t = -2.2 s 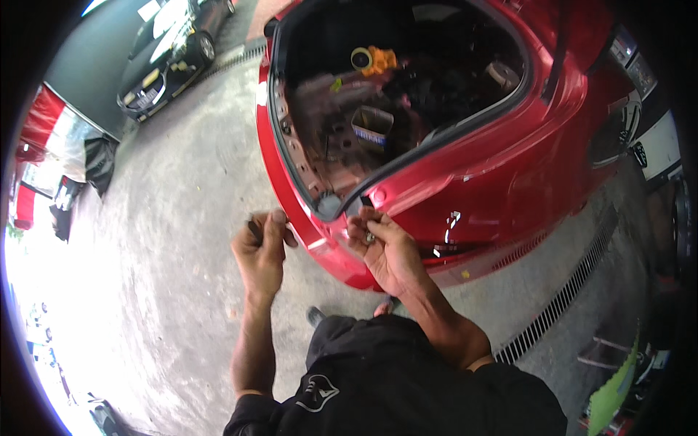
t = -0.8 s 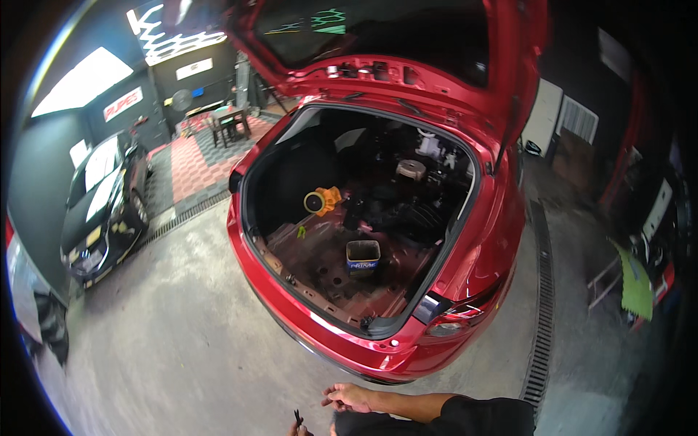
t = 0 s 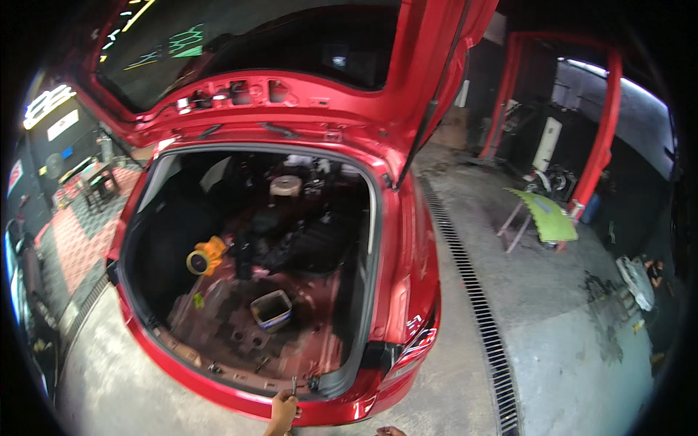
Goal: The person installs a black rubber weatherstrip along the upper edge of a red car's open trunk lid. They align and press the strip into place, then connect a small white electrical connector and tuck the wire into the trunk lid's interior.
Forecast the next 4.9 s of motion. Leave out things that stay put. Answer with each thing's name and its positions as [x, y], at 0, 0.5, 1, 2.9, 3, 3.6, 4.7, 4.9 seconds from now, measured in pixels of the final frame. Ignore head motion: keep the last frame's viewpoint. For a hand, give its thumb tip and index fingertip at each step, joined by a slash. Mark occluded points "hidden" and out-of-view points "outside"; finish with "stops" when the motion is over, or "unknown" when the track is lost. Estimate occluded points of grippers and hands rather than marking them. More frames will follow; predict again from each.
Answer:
black pry tool: [293, 387] [292, 354] hidden hidden hidden hidden hidden hidden
left hand: [294, 398]/[295, 395] [291, 360]/[289, 356] [307, 353]/[301, 358] [261, 346]/[259, 340] [263, 348]/[261, 342] [299, 386]/[297, 379] outside unknown
right hand: [378, 432]/[375, 431] outside outside [344, 363]/[338, 362] [343, 364]/[338, 363] [348, 386]/[343, 386] [380, 435]/[377, 432] [379, 427]/[376, 423]

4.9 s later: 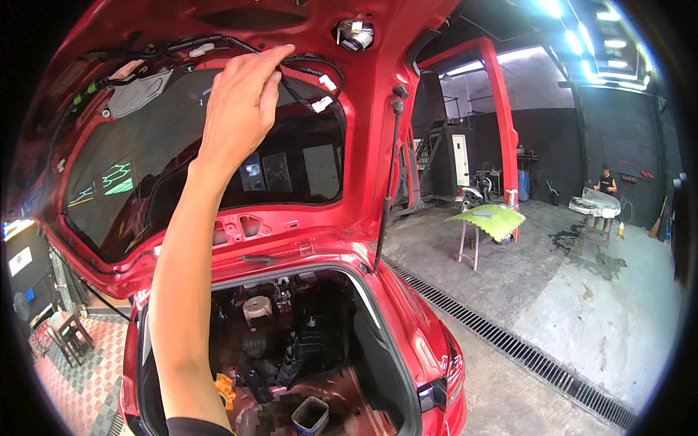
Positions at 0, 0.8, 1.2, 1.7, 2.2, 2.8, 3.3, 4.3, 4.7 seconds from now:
black wire with white connectors: [321, 99] [346, 75] [355, 53] [352, 41] [349, 50] [350, 52] [349, 47] [343, 87] [331, 105]
left hand: [280, 80]/[293, 50] [332, 95]/[337, 76] [343, 71]/[340, 55] [341, 50]/[331, 40] [332, 64]/[329, 49] [335, 74]/[330, 57] [336, 66]/[324, 52] [331, 102]/[330, 85] [320, 118]/[321, 100]
right hand: outside [468, 398]/[462, 398] [457, 385]/[452, 384] [446, 363]/[442, 364] [441, 364]/[439, 363] [443, 319]/[437, 318] [402, 147]/[393, 152] [443, 52]/[428, 41] [453, 45]/[446, 38]

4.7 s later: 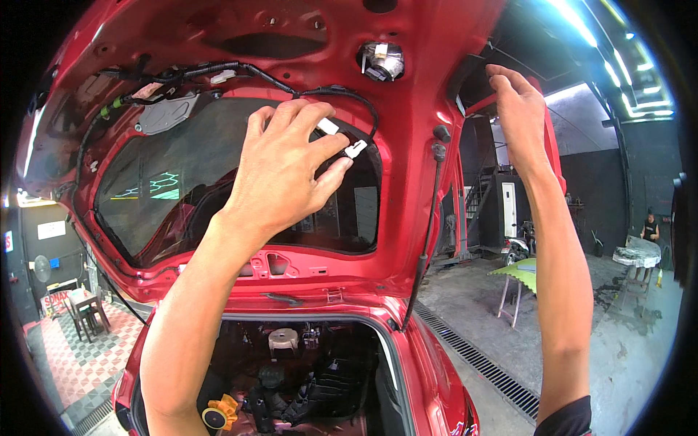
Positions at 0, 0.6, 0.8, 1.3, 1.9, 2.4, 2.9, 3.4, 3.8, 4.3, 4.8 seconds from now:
black wire with white connectors: [352, 147] [357, 152] [363, 154] [370, 158] [358, 144] stops
left hand: [340, 163]/[342, 141] [332, 168]/[336, 146] [336, 168]/[338, 147] [355, 166]/[337, 154] [381, 87]/[350, 64] [385, 84]/[365, 61] [388, 86]/[368, 62] [387, 80]/[370, 61] [386, 81]/[366, 59] [397, 79]/[371, 68] [394, 84]/[366, 73]
right hand: [499, 75]/[490, 69] [479, 82]/[474, 78] [454, 77]/[465, 72] [450, 72]/[460, 54] [455, 69]/[461, 84] [458, 71]/[475, 84] [448, 80]/[464, 70] [400, 76]/[464, 76] [397, 75]/[460, 79] [399, 72]/[458, 76] [403, 69]/[457, 83]

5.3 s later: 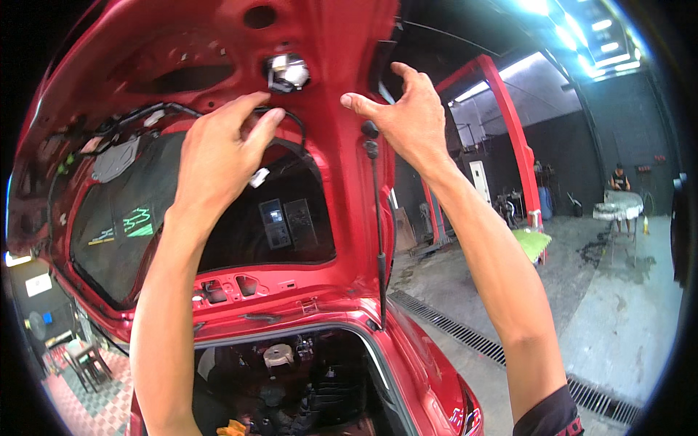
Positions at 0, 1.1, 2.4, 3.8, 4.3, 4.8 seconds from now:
left hand: [279, 117]/[264, 98] [365, 89]/[340, 76] [367, 77]/[327, 75] [341, 68]/[316, 80] [349, 354]/[332, 363] outside
right hand: [344, 103]/[401, 68] [432, 182]/[429, 180] [488, 236]/[493, 229] [480, 224]/[482, 220] [473, 339]/[460, 340] [426, 416]/[416, 420]

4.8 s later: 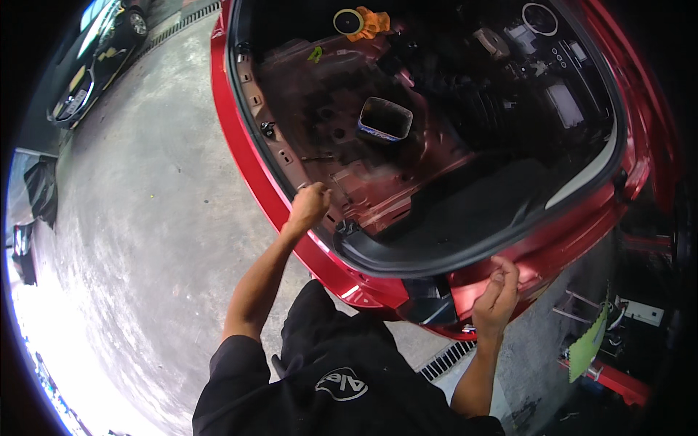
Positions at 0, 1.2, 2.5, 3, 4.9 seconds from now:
left hand: [330, 191]/[324, 191] [367, 180]/[366, 168] unknown
right hand: [498, 277]/[494, 259] [464, 260]/[463, 252] unknown

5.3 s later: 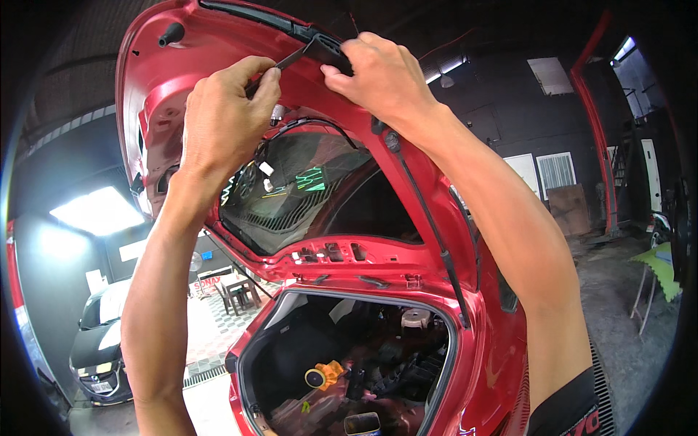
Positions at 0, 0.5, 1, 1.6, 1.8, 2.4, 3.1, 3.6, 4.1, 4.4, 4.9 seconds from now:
black pry tool: [286, 62] [287, 62] [293, 62] [291, 66] [296, 66] [312, 87] [314, 80] [319, 77] [302, 85] [279, 143] [275, 395]
black edge trim piece: [330, 52] [328, 50] [326, 48] [325, 45] [328, 44] [324, 44] [323, 43] [323, 44] [315, 57] [326, 59] [331, 64]
left hand: [277, 72]/[273, 71] [271, 82]/[268, 73] [283, 75]/[277, 83] [285, 85]/[281, 89] [287, 89]/[283, 91] [306, 104]/[303, 107] [314, 94]/[309, 98] [316, 94]/[311, 103] [297, 101]/[291, 107] [273, 171]/[267, 179] [275, 409]/[270, 418]
right hand: [333, 67]/[353, 62] [347, 73]/[355, 67] [345, 71]/[356, 65] [343, 71]/[358, 64] [342, 71]/[358, 63] [344, 68]/[360, 64] [340, 70]/[358, 63] [344, 72]/[356, 62] [347, 82]/[358, 75] [358, 83]/[367, 80] [366, 108]/[366, 103]

